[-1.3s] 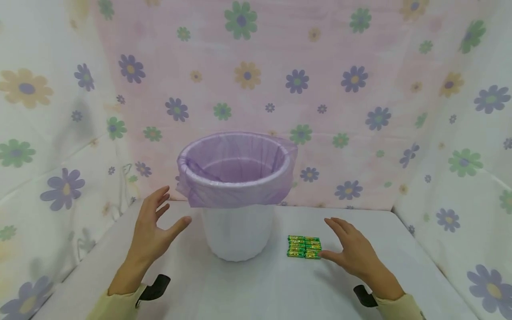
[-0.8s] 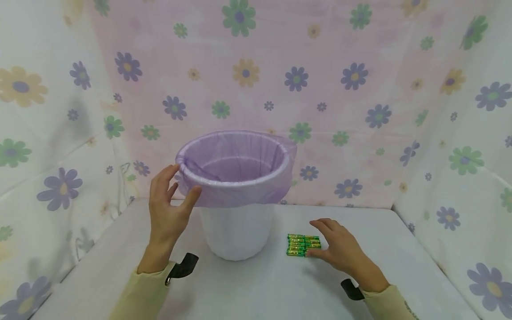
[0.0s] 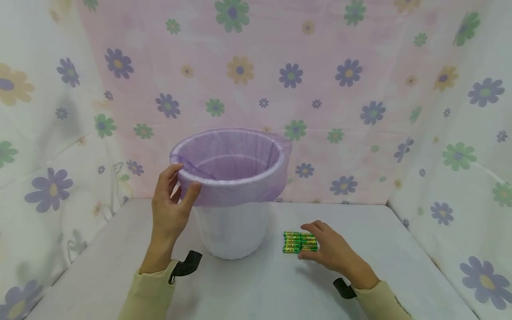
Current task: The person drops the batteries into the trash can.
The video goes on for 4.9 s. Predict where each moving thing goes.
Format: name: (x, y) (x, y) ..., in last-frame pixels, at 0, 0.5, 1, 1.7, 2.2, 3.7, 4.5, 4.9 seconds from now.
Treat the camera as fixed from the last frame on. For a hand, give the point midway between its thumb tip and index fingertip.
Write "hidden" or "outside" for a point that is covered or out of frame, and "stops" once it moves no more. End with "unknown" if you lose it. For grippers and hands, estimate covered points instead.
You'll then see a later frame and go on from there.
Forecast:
green and gold battery: (310, 251) (310, 251) (309, 252) (305, 261) (305, 262) (276, 168) (236, 159) (233, 162)
right hand: (294, 242) (296, 252) (297, 257) (297, 265) (296, 265) (271, 174) (232, 164) (229, 168)

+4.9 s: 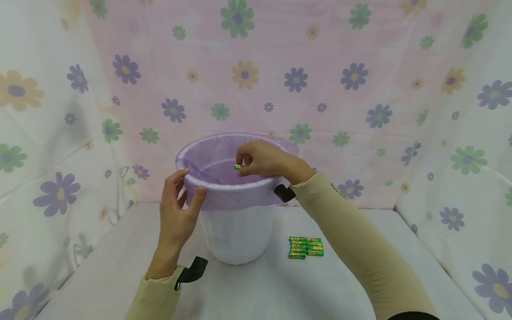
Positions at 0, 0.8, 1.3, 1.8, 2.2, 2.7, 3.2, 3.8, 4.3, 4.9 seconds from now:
green and gold battery: (297, 257) (297, 257) (297, 257) (297, 257) (297, 257) (297, 257) (297, 257) (297, 257) (297, 260) (295, 270)
right hand: (234, 172) (237, 167) (258, 163) (289, 183) (293, 212) (289, 241) (285, 259) (285, 262) (286, 265) (286, 273)

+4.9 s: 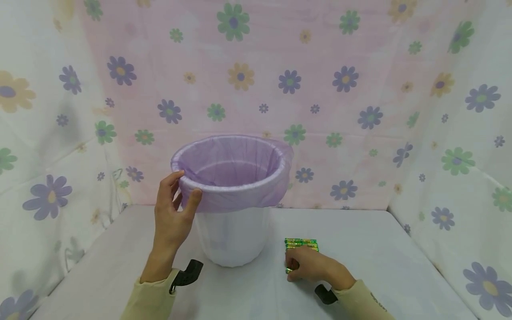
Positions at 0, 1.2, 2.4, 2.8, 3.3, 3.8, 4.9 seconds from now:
green and gold battery: (290, 270) (300, 229) (253, 160) (243, 162) (238, 167) hidden hidden
right hand: (282, 274) (293, 235) (249, 165) (237, 167) (233, 173) (233, 173) (263, 161)

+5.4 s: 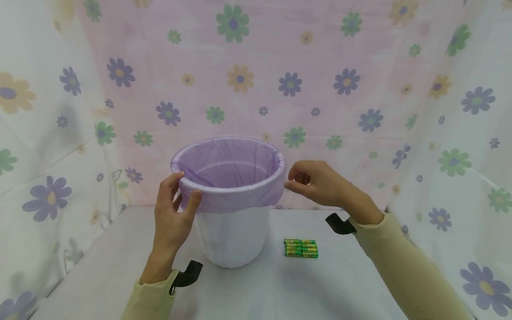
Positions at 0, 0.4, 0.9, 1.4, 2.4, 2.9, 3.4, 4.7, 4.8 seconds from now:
green and gold battery: (310, 255) (310, 255) (310, 255) (310, 255) (309, 257) (306, 263) (305, 263) (286, 185) (281, 179)
right hand: (283, 186) (292, 210) (298, 233) (297, 253) (299, 262) (298, 267) (296, 267) (279, 191) (273, 185)

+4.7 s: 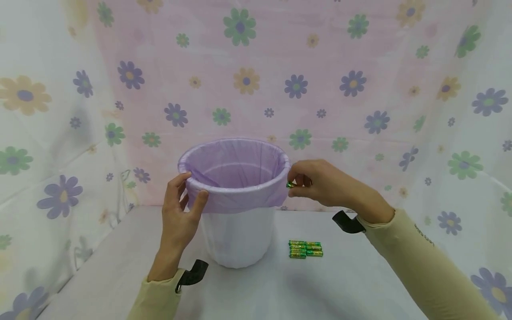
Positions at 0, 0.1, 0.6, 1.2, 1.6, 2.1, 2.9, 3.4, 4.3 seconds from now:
green and gold battery: (291, 185) (286, 179) (255, 163) (241, 167) (241, 167) hidden hidden hidden hidden
right hand: (285, 192) (278, 185) (250, 168) (235, 172) (236, 173) (236, 172) (265, 167) (290, 185) (294, 241)

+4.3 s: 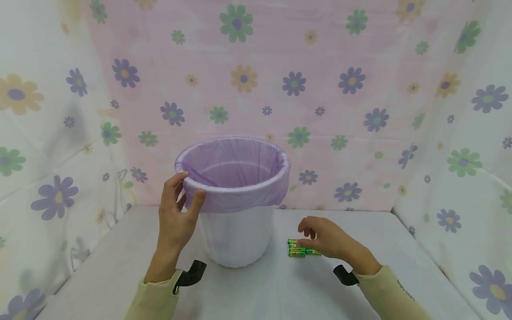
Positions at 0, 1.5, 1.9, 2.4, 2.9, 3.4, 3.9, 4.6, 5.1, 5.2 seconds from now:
green and gold battery: (297, 255) (297, 255) (296, 256) (294, 264) (293, 264) (297, 251) (294, 229) (280, 187) (256, 159) (253, 157)
right hand: (293, 240) (285, 260) (286, 261) (286, 268) (286, 267) (293, 256) (290, 235) (278, 193) (255, 165) (251, 163)

